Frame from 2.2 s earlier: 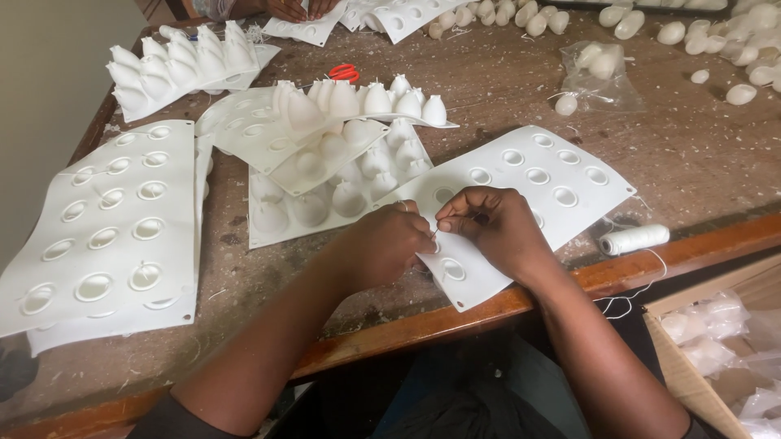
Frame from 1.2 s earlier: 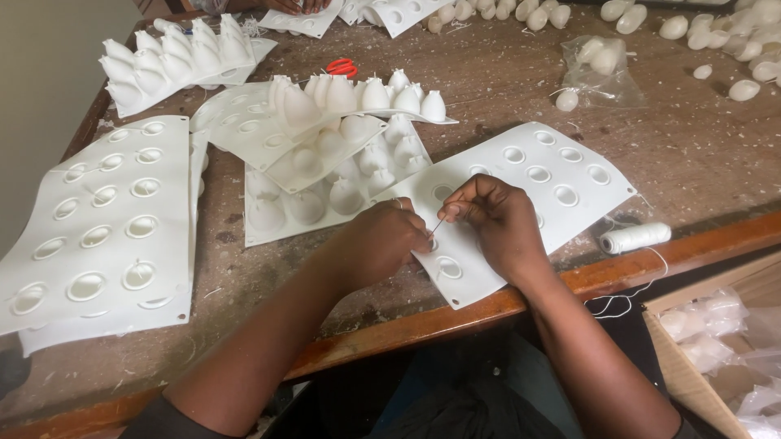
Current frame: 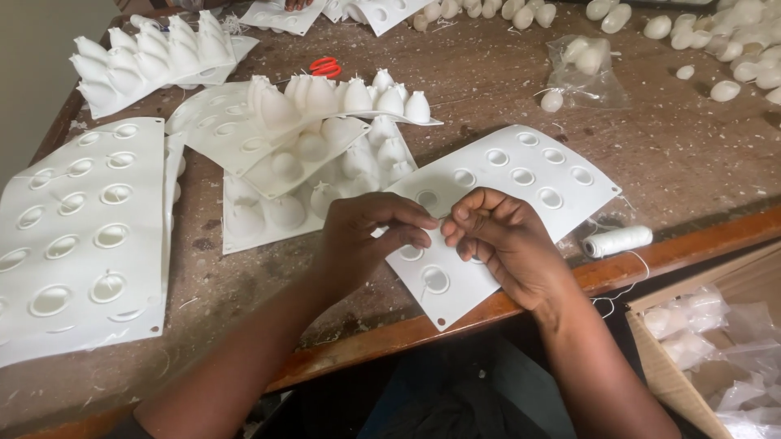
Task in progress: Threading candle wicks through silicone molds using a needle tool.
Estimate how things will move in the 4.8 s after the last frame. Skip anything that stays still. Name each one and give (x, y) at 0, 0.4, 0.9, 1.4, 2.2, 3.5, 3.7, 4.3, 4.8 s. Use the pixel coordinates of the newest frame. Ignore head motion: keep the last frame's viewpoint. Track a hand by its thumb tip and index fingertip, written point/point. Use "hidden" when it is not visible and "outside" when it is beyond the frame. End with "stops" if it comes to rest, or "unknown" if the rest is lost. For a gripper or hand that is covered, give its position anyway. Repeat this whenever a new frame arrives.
white silicone mold with fifteen cavities: (488, 210) (488, 210) (488, 210) (488, 210) (475, 210) (421, 147) stops
long metal needle: (437, 221) (387, 216) (398, 199) (403, 203) hidden (444, 207) (452, 215) (455, 227) (453, 230)
left hand: (423, 237)/(428, 225) (388, 184)/(398, 211) (397, 198)/(408, 220) (403, 205)/(411, 219) (378, 210)/(353, 191) (470, 224)/(465, 208) (474, 227)/(470, 220) (467, 242)/(464, 241) (461, 248)/(457, 249)
right hand: (462, 213)/(456, 217) (526, 216)/(518, 208) (583, 214)/(586, 213) (614, 196)/(619, 204) (555, 170)/(559, 168) (491, 228)/(487, 228) (486, 231)/(478, 231) (494, 219)/(493, 220) (563, 191)/(561, 171)

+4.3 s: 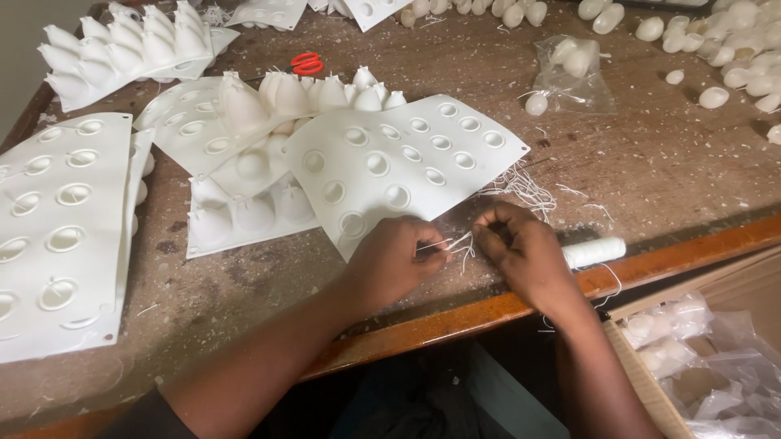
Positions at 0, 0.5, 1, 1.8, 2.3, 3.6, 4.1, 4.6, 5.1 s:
long metal needle: (433, 245) (431, 248) (431, 248) (436, 233) (436, 226) hidden hidden hidden (459, 215)
small bunch of white wicks: (463, 246) (469, 252) (457, 254) (452, 281) stops
single white wick: hidden hidden hidden (476, 228) (473, 232) (463, 232) (460, 233) (472, 226) (472, 241)
left hand: (445, 261)/(443, 260) (439, 268)/(435, 268) (442, 264)/(438, 264) (471, 249)/(460, 233) (450, 236)/(449, 233) (454, 231)/(455, 230) (451, 236)/(450, 234) (449, 222)/(462, 233) (459, 231)/(474, 232)
right hand: (476, 237)/(475, 238) (551, 210)/(550, 188) (474, 259)/(476, 257) (500, 233)/(500, 223) (505, 236)/(505, 227) (475, 232)/(470, 228) (473, 235)/(469, 230) (480, 224)/(474, 223) (477, 215)/(471, 206)

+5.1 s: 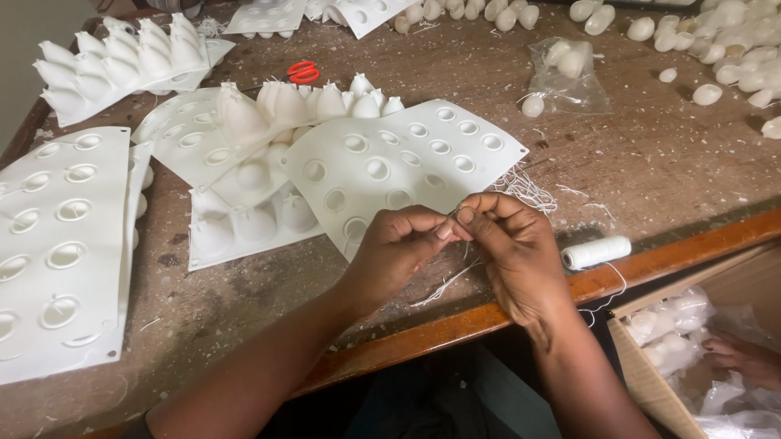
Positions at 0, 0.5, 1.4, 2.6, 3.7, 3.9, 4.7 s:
long metal needle: (451, 216) (452, 216) (453, 215) (453, 217) (445, 249) (444, 255) (439, 298)
single white wick: (465, 241) (466, 242) (467, 240) (471, 238) (460, 248) (448, 228) (441, 233)
left hand: (451, 231)/(467, 232) (450, 232)/(467, 235) (450, 232)/(467, 235) (451, 233)/(471, 229) (435, 229)/(442, 223) (431, 216)/(435, 215) (442, 221)/(445, 226)
right hand: (469, 215)/(463, 207) (467, 216)/(461, 210) (468, 214)/(461, 209) (470, 215)/(462, 208) (454, 236)/(449, 235) stops

